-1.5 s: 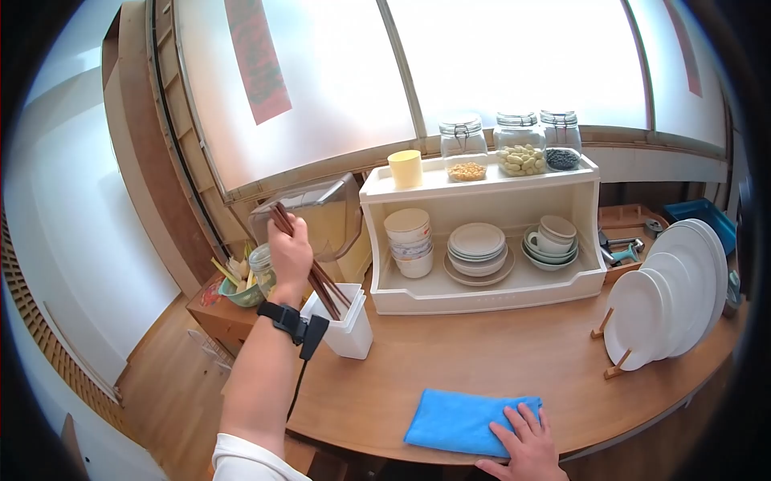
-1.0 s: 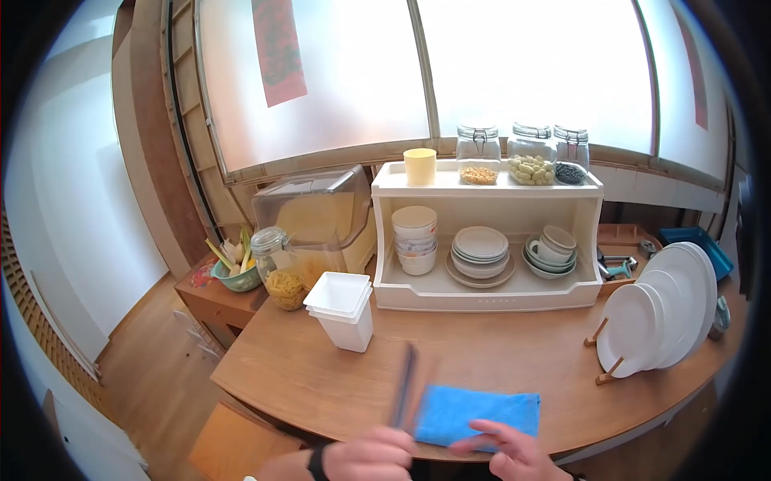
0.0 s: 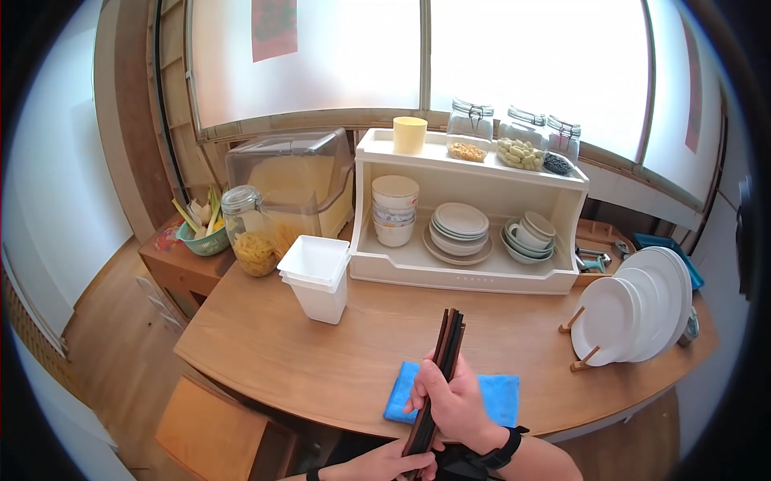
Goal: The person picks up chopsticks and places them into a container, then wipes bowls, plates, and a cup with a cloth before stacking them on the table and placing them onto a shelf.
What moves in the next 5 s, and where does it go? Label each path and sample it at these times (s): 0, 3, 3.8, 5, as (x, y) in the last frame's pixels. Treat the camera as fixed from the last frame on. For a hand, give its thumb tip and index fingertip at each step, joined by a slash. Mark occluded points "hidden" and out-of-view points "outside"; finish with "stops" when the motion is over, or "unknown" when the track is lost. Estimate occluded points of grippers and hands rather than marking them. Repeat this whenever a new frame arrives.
bundle of dark chopsticks: (435, 391) (473, 385) (464, 359) (466, 402)
blue cloth: (470, 397) (477, 387) (430, 423) (470, 393)
left hand: (436, 450)/(443, 452) (429, 475)/(428, 463) (437, 476)/(427, 472) outside
right hand: (424, 365)/(425, 363) (490, 363)/(459, 334) (433, 416)/(422, 388) (475, 379)/(463, 359)

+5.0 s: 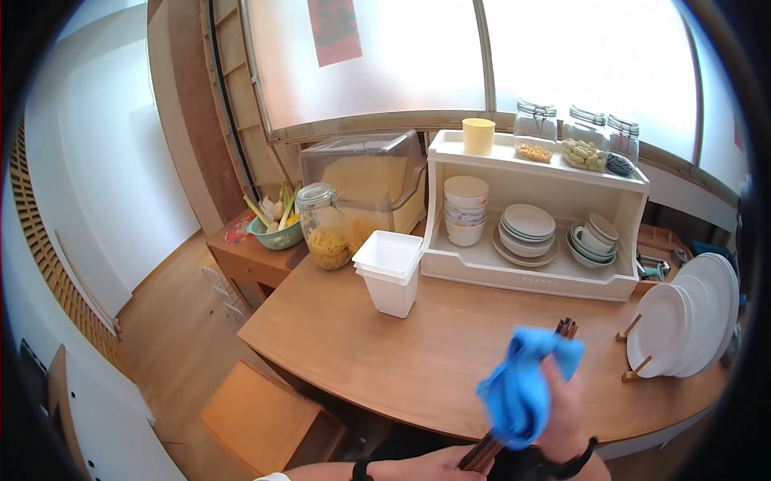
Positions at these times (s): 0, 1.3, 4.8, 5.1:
bundle of dark chopsticks: (520, 397) (534, 382) (356, 240) (356, 240)
blue cloth: (525, 385) (478, 437) (544, 391) (544, 391)
left hand: (482, 480)/outside (489, 472)/(496, 463) unknown
right hand: (532, 371)/(523, 353) (502, 415)/(502, 388) unknown

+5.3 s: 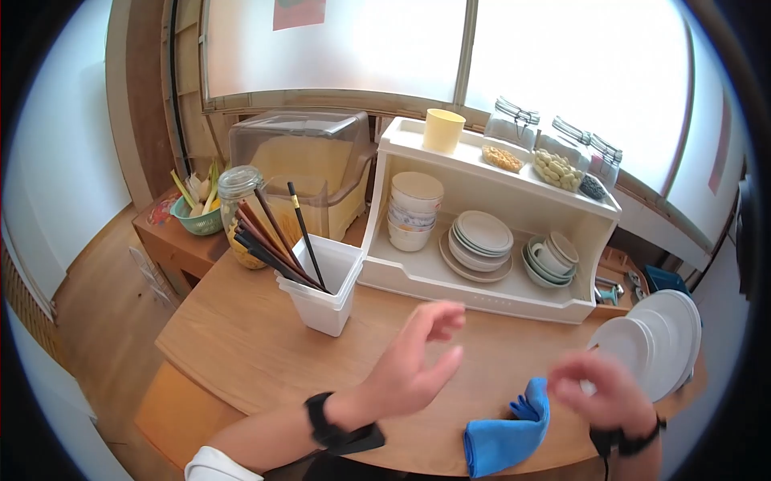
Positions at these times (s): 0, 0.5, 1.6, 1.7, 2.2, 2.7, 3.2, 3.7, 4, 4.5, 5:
blue cloth: (511, 435) (511, 435) (511, 435) (511, 435) (511, 435) (511, 435) (511, 435) (497, 426) (500, 420) (503, 414) (501, 437)
stack of white patterned bowls: (413, 216) (417, 206) (435, 216) (444, 219) (459, 309) (430, 326) stops
white bowl with gray floral pattern: (417, 190) (420, 188) (438, 191) (446, 195) (470, 289) (441, 302) (442, 303) (439, 296) (443, 270) (537, 462) outside
left hand: (453, 349)/(454, 305) (409, 207)/(396, 215) (404, 210)/(399, 213) (411, 213)/(407, 214) (423, 307)/(423, 293) (392, 320)/(394, 309) (422, 272)/(404, 261) (411, 283)/(417, 263) (414, 276)/(422, 224) (490, 470)/(525, 445) outside/(467, 459)
right hand: (554, 402)/(547, 372) (449, 194)/(442, 214) (447, 204)/(449, 208) (458, 209)/(459, 211) (481, 310)/(481, 291) (450, 326)/(454, 307) (456, 368)/(480, 322) (489, 454)/(514, 416) (492, 439)/(519, 414) (496, 438)/(517, 393) (479, 466)/(515, 442)

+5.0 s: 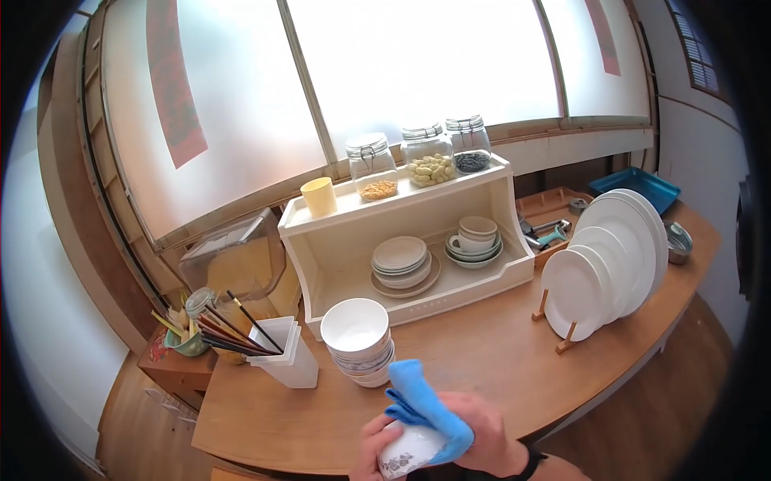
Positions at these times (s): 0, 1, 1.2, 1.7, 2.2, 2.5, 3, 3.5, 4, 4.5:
blue cloth: (428, 411) (444, 411) (410, 422) (393, 433) (434, 422) (415, 430) (469, 422) (462, 432) (452, 441) (450, 439)
white bowl with gray floral pattern: (412, 447) (409, 464) (405, 466) (413, 462) (404, 465) (383, 449) (344, 421) (355, 420) (345, 419) (344, 419)
left hand: (411, 462)/(393, 435) outside/(384, 469) outside/(373, 477) outside/(388, 468) (412, 478)/(394, 463) (371, 464)/(353, 444) (322, 410)/(332, 399) (339, 406)/(344, 398) (333, 405)/(325, 394) (344, 319)/(336, 315)
right hand: (420, 440)/(427, 411) (420, 447)/(418, 421) (407, 451)/(404, 423) (427, 448)/(423, 429) (413, 454)/(427, 415) (394, 458)/(398, 430) (453, 449)/(454, 424) (448, 453)/(459, 417) stops

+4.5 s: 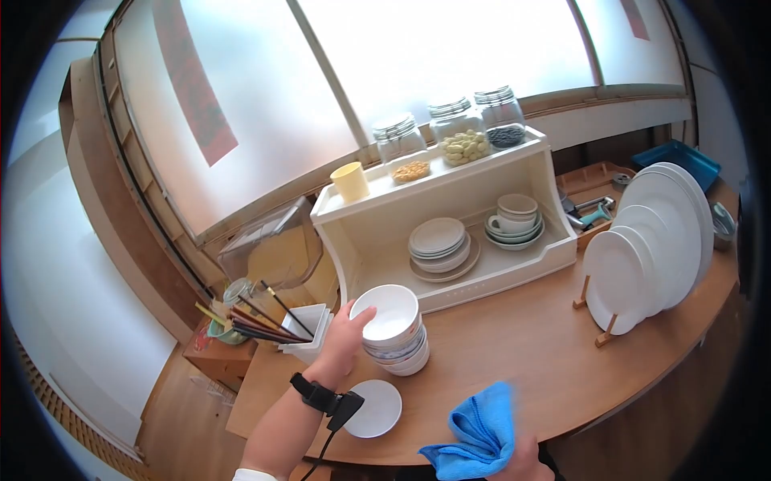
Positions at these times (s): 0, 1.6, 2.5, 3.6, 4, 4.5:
blue cloth: (475, 435) (473, 438) (453, 424) (464, 425) (433, 447) (441, 437)
white bowl with red flowers: (387, 315) (444, 480) (445, 480) (457, 480) stops
left hand: (372, 307)/(367, 302) outside outside outside outside outside
right hand: (469, 455)/(486, 420) (473, 461)/(474, 447) outside/(452, 443) outside/(446, 448) (433, 472)/(429, 439) (452, 454)/(448, 425)

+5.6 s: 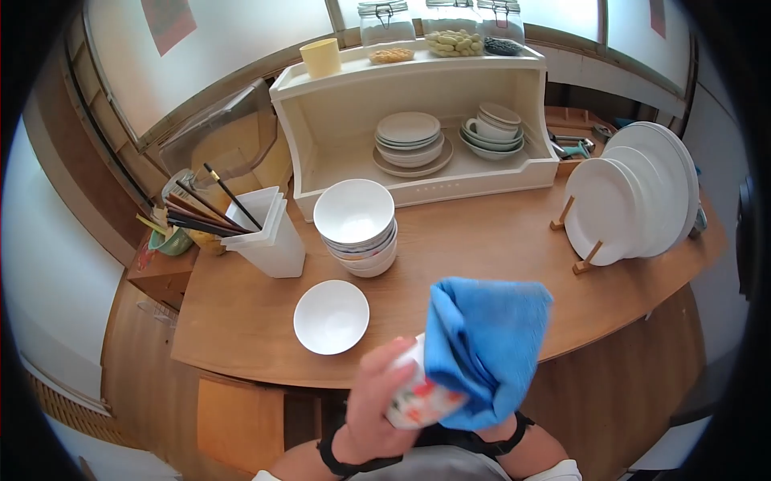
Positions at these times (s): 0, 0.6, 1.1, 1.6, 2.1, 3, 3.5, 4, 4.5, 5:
blue cloth: (484, 346) (488, 317) (437, 398) (557, 352) (411, 344) (526, 351) (460, 404) (492, 330) (486, 333) (483, 332)
white bowl with red flowers: (422, 387) (427, 370) (425, 371) (387, 370) (455, 412) (441, 427) (386, 391) (311, 318) (319, 312) (324, 311)
left hand: (434, 401)/(413, 362) (364, 355)/(392, 318) (423, 419)/(378, 352) (370, 404)/(340, 337) (445, 458)/(428, 440) (430, 457)/(389, 424) (368, 407)/(354, 363) (289, 291)/(291, 281) (307, 285)/(309, 283) (317, 285)/(317, 285)
right hand: (439, 375)/(470, 339) (495, 339)/(481, 325) (416, 411)/(417, 374) (515, 399)/(531, 306) (403, 374)/(401, 336) (465, 390)/(454, 363) (427, 423)/(429, 371) (486, 345)/(499, 316) (472, 363)/(495, 319) (470, 358)/(498, 319)

